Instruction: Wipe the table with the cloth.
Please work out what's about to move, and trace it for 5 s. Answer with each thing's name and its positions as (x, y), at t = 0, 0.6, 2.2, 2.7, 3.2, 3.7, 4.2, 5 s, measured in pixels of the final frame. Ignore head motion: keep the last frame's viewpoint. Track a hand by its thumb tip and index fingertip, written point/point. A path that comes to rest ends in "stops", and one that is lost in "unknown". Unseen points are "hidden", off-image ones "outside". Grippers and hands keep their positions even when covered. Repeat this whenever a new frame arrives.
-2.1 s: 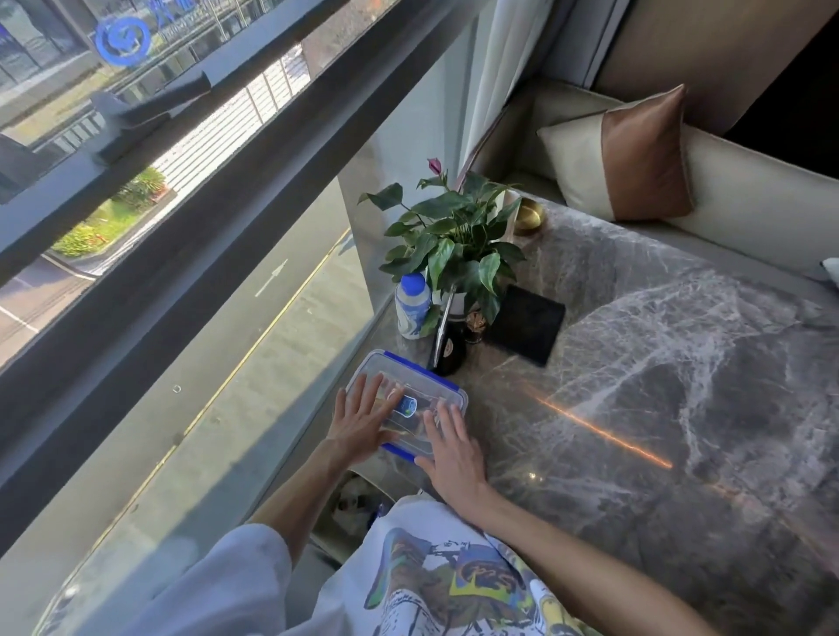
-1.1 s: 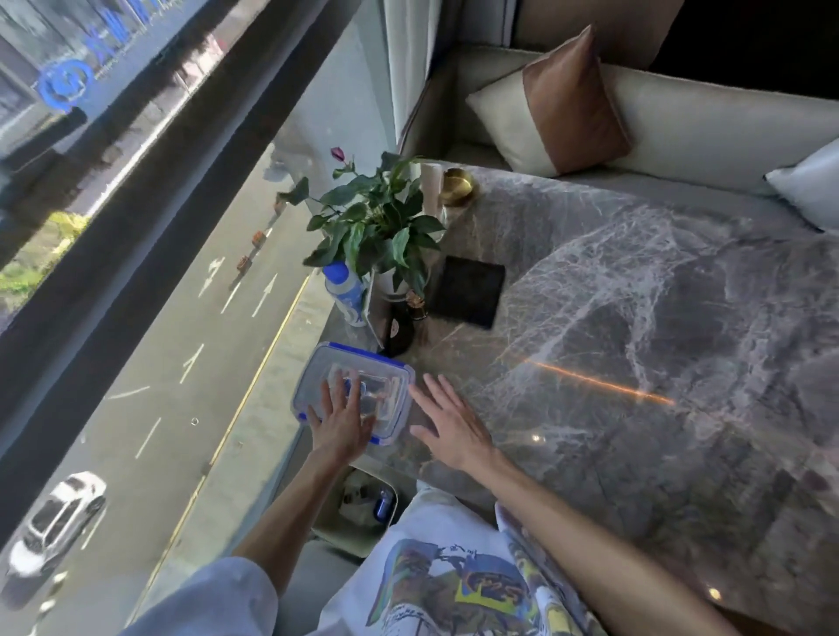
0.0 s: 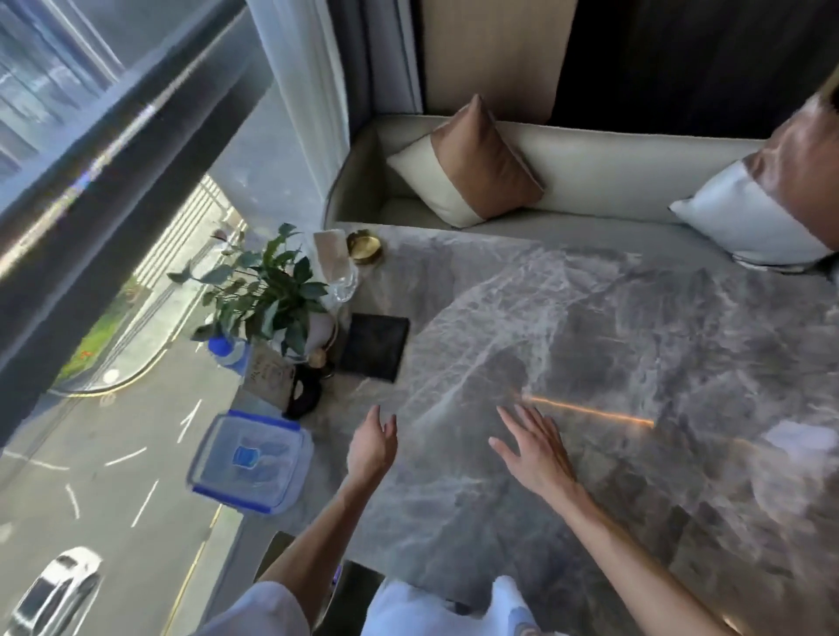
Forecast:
dark folded cloth: (375, 346) (374, 347) (796, 535) outside outside outside (838, 433) (773, 442)
left hand: (392, 416)/(376, 407) (354, 352)/(355, 359) outside outside outside/(835, 446) (716, 445)/(702, 412) (709, 448)/(697, 413) (705, 449)/(696, 413)
right hand: (492, 436)/(502, 405) (377, 366)/(379, 339) outside/(827, 533) unknown

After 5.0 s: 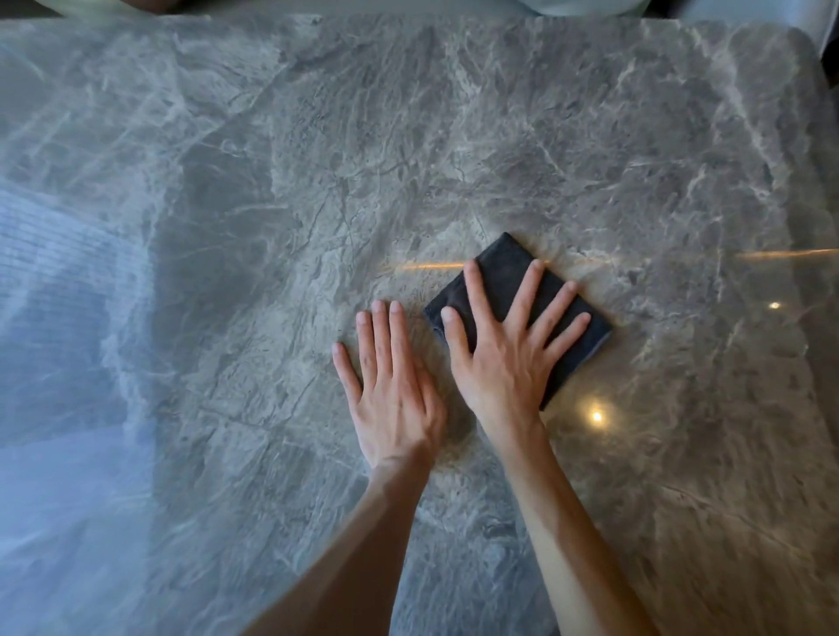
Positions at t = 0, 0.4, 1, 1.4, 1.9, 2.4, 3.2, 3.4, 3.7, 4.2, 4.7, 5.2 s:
dark folded cloth: (516, 319) (551, 284) (526, 276) (581, 319) (608, 320) (609, 321) (507, 351) (622, 361) (495, 335) (579, 223) (655, 247) (370, 562)
left hand: (405, 364)/(384, 309) (406, 366)/(384, 308) (406, 366)/(387, 308) (403, 366)/(385, 306) (406, 366)/(388, 309) (407, 368)/(389, 306) (413, 366)/(398, 306) (408, 367)/(397, 305) (414, 364)/(399, 307) (408, 365)/(400, 307) (407, 364)/(393, 308) (324, 404)/(229, 337)
right hand: (447, 311)/(476, 267) (486, 282)/(507, 238) (464, 281)/(478, 233) (515, 318)/(535, 271) (547, 313)/(566, 271) (551, 319)/(563, 275) (464, 373)/(454, 324) (569, 365)/(568, 320) (450, 359)/(441, 311) (523, 228)/(529, 186) (605, 233)/(617, 199) (321, 624)/(313, 604)

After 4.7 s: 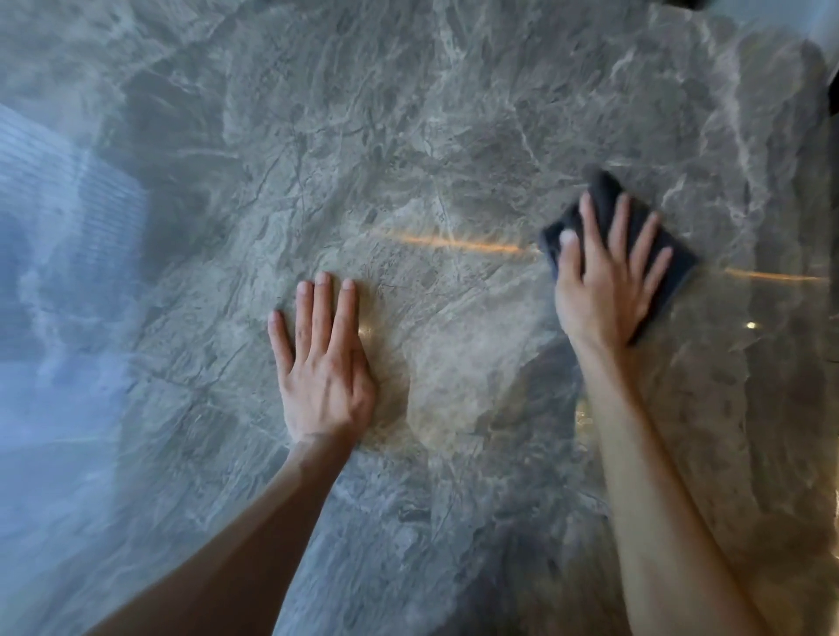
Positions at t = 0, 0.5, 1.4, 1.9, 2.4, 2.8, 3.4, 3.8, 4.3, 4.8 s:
dark folded cloth: (619, 256) (279, 532) outside outside outside outside outside outside outside outside
left hand: (346, 341)/(338, 281) (225, 375)/(123, 291) outside outside outside outside outside outside outside outside
right hand: (571, 234)/(591, 199) (216, 586)/(214, 566) outside outside outside outside outside outside outside outside

